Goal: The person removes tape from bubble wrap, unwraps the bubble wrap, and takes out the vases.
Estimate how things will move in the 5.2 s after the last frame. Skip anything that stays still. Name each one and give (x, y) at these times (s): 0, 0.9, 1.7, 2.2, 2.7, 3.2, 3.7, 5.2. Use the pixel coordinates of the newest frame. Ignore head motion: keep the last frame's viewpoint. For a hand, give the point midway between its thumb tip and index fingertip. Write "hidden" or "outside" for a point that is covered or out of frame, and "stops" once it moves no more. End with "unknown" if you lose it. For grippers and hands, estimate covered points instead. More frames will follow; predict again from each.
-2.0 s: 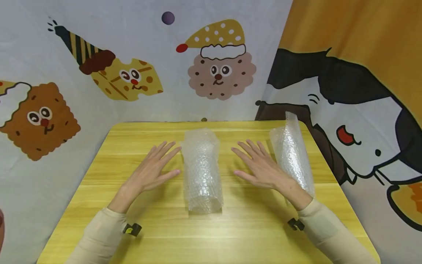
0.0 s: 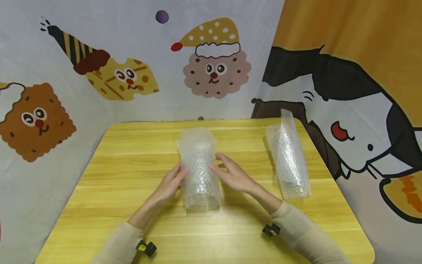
left hand: (186, 164) (190, 164) (192, 164) (198, 165) (189, 164) (196, 168) (197, 168) (201, 169)
right hand: (214, 159) (210, 165) (209, 172) (215, 167) (210, 170) (209, 170) (209, 172) (223, 174)

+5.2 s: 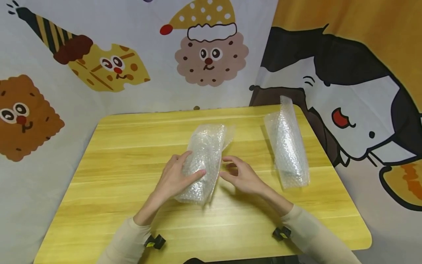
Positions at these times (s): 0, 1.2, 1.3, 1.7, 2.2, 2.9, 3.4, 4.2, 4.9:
left hand: (198, 161) (198, 164) (198, 164) (198, 164) (197, 164) (197, 164) (197, 163) (199, 166) (214, 153)
right hand: (221, 166) (219, 145) (218, 145) (217, 145) (222, 146) (223, 151) (225, 154) stops

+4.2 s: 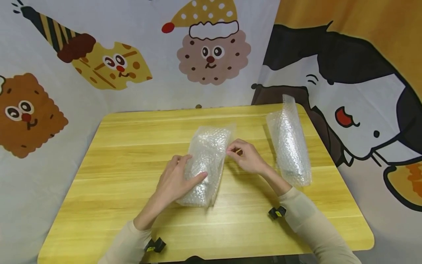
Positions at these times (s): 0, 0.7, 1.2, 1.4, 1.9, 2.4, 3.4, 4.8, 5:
left hand: (200, 164) (215, 151) (208, 153) stops

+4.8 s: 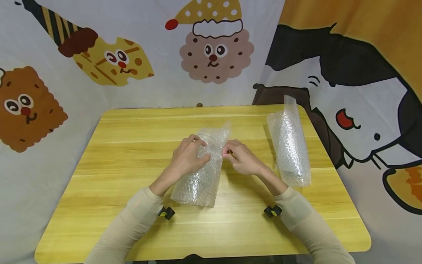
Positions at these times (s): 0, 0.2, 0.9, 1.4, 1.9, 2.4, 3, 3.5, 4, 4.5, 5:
left hand: (209, 152) (209, 152) (209, 151) (210, 152) (210, 152) (211, 152) (203, 150) (199, 148) (194, 148) stops
right hand: (225, 157) (225, 158) (223, 156) (222, 156) (224, 155) (227, 155) (233, 154) (238, 157) (247, 155) (226, 166) (217, 174)

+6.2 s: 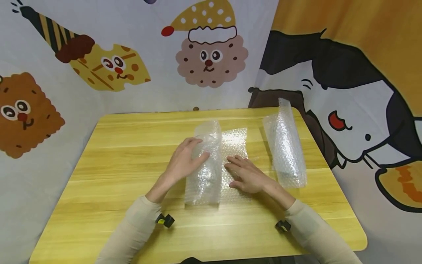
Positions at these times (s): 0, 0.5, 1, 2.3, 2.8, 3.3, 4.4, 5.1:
bubble wrap sheet: (216, 164) (218, 165) (215, 165) (209, 167) (209, 167) (207, 167) (202, 168) (200, 167)
clear glass vase: (206, 163) (208, 163) (203, 162) (189, 163) (190, 162) (187, 161) (174, 161) (172, 161)
left hand: (207, 147) (217, 166) (204, 165) (186, 163) (201, 173) (195, 174) (169, 168) (164, 167)

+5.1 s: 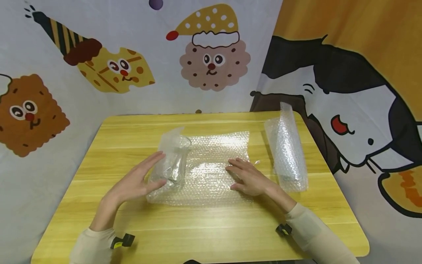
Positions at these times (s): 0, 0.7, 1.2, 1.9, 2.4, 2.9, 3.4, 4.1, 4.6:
bubble wrap sheet: (201, 169) (201, 169) (201, 169) (198, 169) (196, 169) (189, 168) stops
clear glass vase: (173, 162) (175, 162) (174, 162) (166, 160) (162, 159) (158, 159) stops
left hand: (166, 168) (182, 172) (179, 173) (163, 167) (159, 166) (150, 163) (153, 158) (161, 142) (161, 146)

